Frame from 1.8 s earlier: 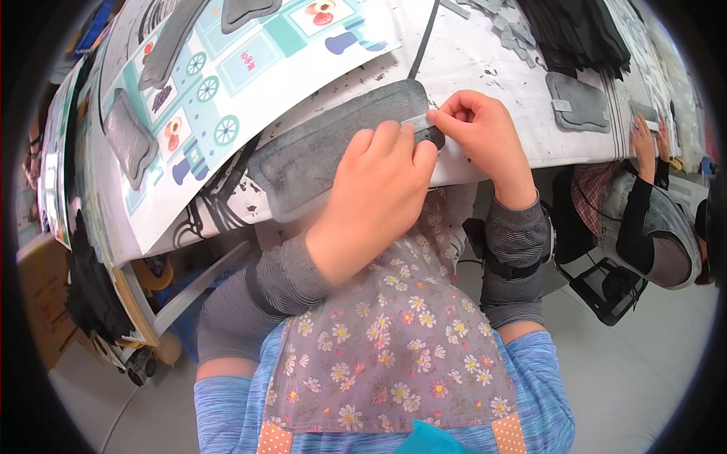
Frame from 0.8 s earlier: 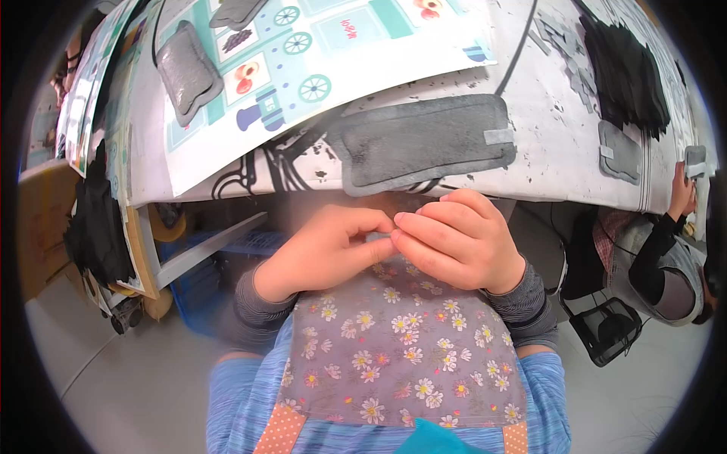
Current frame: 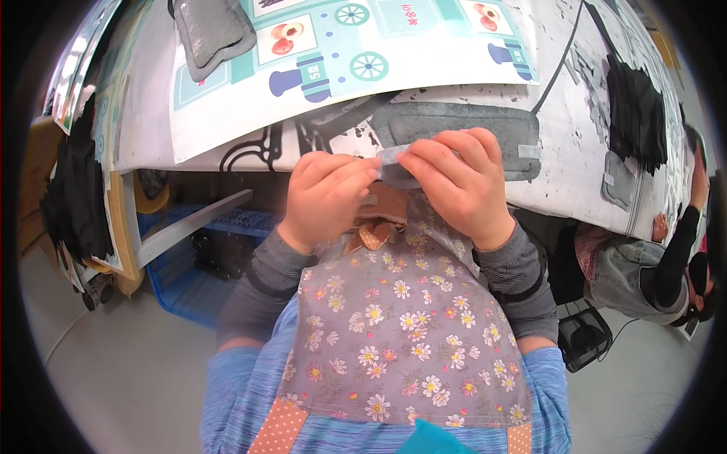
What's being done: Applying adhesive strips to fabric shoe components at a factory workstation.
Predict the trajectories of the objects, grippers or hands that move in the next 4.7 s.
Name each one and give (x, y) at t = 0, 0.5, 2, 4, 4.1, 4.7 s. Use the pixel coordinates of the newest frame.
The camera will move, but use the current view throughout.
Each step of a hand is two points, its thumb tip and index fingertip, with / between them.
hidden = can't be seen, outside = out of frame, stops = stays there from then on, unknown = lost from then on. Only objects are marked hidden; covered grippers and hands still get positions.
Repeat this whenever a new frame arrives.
gray padded fabric piece: (457, 127) (457, 127) (454, 139) (606, 182) stops
gray padded fabric piece: (212, 27) (212, 27) (212, 27) (210, 18) (209, 17) (397, 110)
small gray adhesive strip: (528, 151) (528, 151) (521, 150) (611, 208) stops
small gray adhesive strip: (392, 155) (391, 155) (386, 150) (583, 169) stops
left hand: (368, 183)/(372, 169) (369, 180)/(376, 172) (402, 186)/(394, 153) (193, 118)/(193, 109) stops
right hand: (423, 173)/(413, 156) (422, 176)/(414, 158) (535, 153)/(536, 161) (263, 25)/(271, 27) (262, 26)/(270, 29) (502, 132)/(505, 138)

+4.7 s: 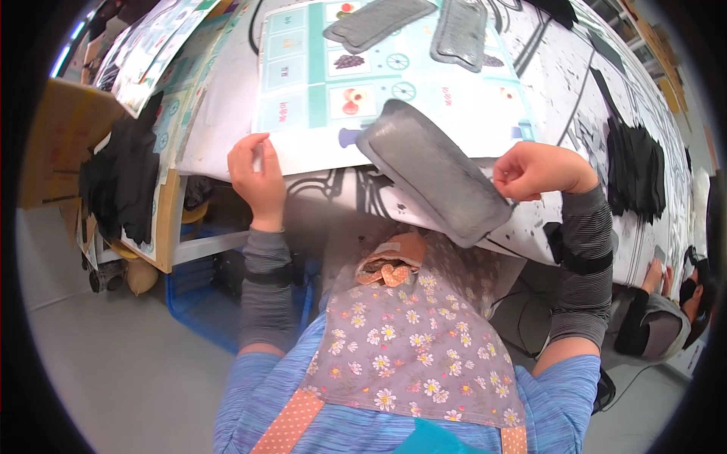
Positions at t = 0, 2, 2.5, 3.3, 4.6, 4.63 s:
gray padded fabric piece: (434, 171) hidden (478, 209) stops
small gray adhesive strip: hidden (555, 211) (521, 231) (511, 230) (520, 229) (520, 229)
right hand: (508, 192)/(510, 197) (561, 224)/(562, 207) (536, 231)/(542, 227) (522, 233)/(540, 232) (580, 153)/(591, 176) (580, 151)/(590, 175)

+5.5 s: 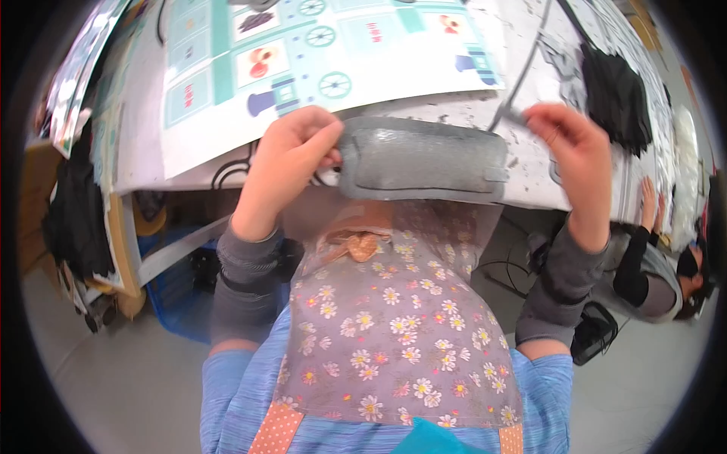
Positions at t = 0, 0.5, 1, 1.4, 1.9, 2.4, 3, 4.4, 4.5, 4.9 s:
gray padded fabric piece: (423, 160) (430, 146) (434, 144) (433, 146) (433, 145) (426, 141) (431, 147) (458, 161) (463, 161) (524, 166)
small gray adhesive strip: (495, 174) (492, 172) (492, 172) (492, 172) (492, 172) (492, 172) (492, 172) (485, 172) (486, 171) (546, 173)
small gray adhesive strip: (515, 116) (343, 179) (346, 173) (346, 172) (344, 171) (348, 166) (357, 164) (363, 168) (366, 167) (448, 163)
left hand: (337, 126)/(337, 133) (343, 123)/(342, 131) (346, 124)/(344, 133) (345, 123)/(343, 131) (345, 122)/(343, 131) (343, 120)/(344, 127) (342, 188)/(341, 170) (348, 198)/(348, 176) (350, 197)/(351, 177) (328, 169)/(330, 163)
right hand: (530, 124)/(525, 114) (370, 173)/(394, 165) (379, 173)/(395, 163) (378, 175)/(390, 164) (376, 171)/(385, 160) (384, 187)/(381, 183) (381, 187)/(377, 179) (507, 175)/(510, 171) (506, 174)/(508, 173) (565, 176)/(567, 177)

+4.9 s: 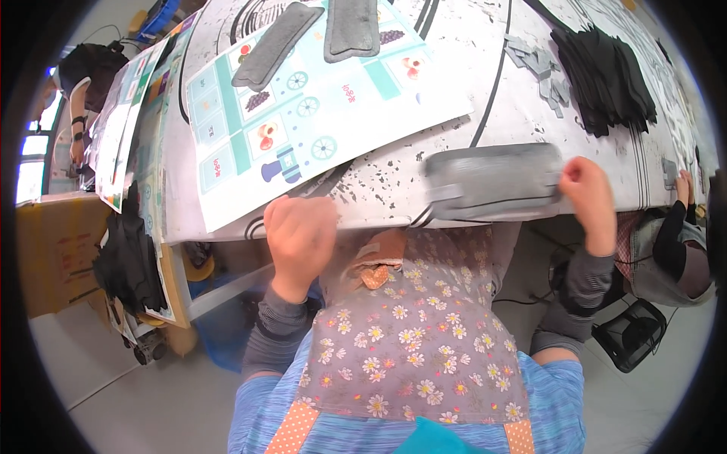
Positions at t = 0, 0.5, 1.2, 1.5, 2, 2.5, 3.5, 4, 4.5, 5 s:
gray padded fabric piece: (494, 182) (580, 150) stops
gray padded fabric piece: (352, 25) (352, 25) (348, 146) (342, 152) stops
gray padded fabric piece: (276, 45) (276, 45) (331, 70) (359, 73) stops
train and fruit poster sheet: (311, 102) (305, 86) (287, 120) (299, 114) (309, 100) stops
small gray adhesive strip: (446, 192) (574, 144) stops
small gray adhesive strip: hidden hidden hidden hidden hidden (547, 63) (415, 220) (408, 173) (402, 175) (402, 177)
small gray adhesive strip: hidden hidden hidden hidden hidden hidden (393, 242) (389, 219) (386, 197) (387, 190)
left hand: (332, 215)/(332, 210) (316, 183)/(315, 171) (188, 212)/(178, 204) (212, 197)/(195, 186) (214, 191)/(199, 176) (245, 205)/(246, 193) (382, 245)/(384, 239) (376, 212)/(376, 206) (382, 202)/(381, 196) (385, 196)/(396, 176)
right hand: (567, 178)/(571, 178) (619, 129)/(619, 125) (480, 81)/(483, 84) (510, 100)/(515, 102) (530, 61)/(540, 54) (545, 72)/(546, 65) (425, 232)/(424, 218) (429, 176)/(430, 185) (419, 177)/(425, 186) (419, 180)/(429, 188)

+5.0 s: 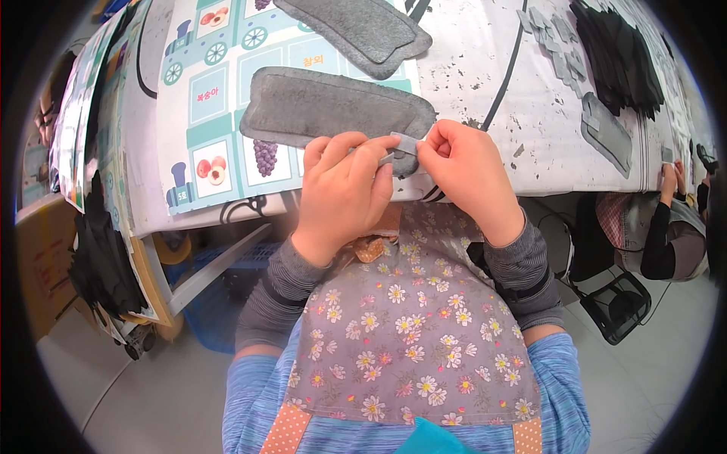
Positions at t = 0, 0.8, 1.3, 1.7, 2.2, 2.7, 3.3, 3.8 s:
small gray adhesive strip: (386, 159) (289, 181) (245, 110) (247, 107) (250, 108) (248, 107) (259, 108) (253, 108)
left hand: (383, 167)/(397, 142) (294, 183)/(302, 175) (243, 109)/(241, 113) (245, 107)/(247, 113) (247, 108)/(248, 114) (247, 109)/(243, 109) (262, 110)/(244, 111) (233, 95)/(226, 102)
right hand: (423, 146)/(434, 155) (338, 222)/(316, 206) (273, 123)/(274, 123) (272, 121)/(270, 118) (275, 120)/(273, 119) (272, 125)/(271, 121) (311, 97)/(307, 90) (438, 146)/(445, 157)

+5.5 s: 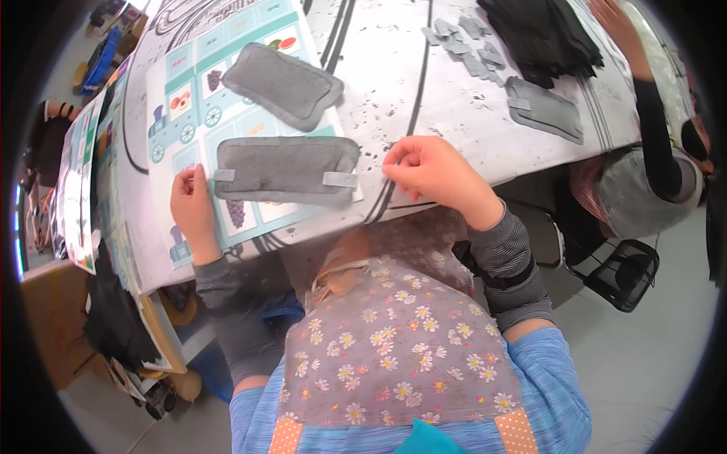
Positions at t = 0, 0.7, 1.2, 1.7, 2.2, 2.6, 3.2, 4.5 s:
gray padded fabric piece: (287, 169) (291, 168) (322, 174) (344, 158) (540, 118) (587, 117) (584, 109) (584, 109)
gray padded fabric piece: (283, 86) (283, 86) (283, 86) (283, 86) (283, 86) (283, 86) (283, 86) (397, 147)
small gray adhesive strip: (340, 179) (340, 178) (379, 179) (407, 156) (578, 118) hidden hidden hidden
small gray adhesive strip: (225, 175) (226, 173) (257, 185) (280, 178) (517, 125) (574, 126) (578, 120) hidden
right hand: (384, 166)/(391, 170) (356, 177)/(366, 185) (394, 180)/(403, 184) (422, 153)/(430, 141) (583, 116)/(589, 111) (625, 114)/(627, 111) (352, 80)/(355, 84) (477, 115)/(477, 117)

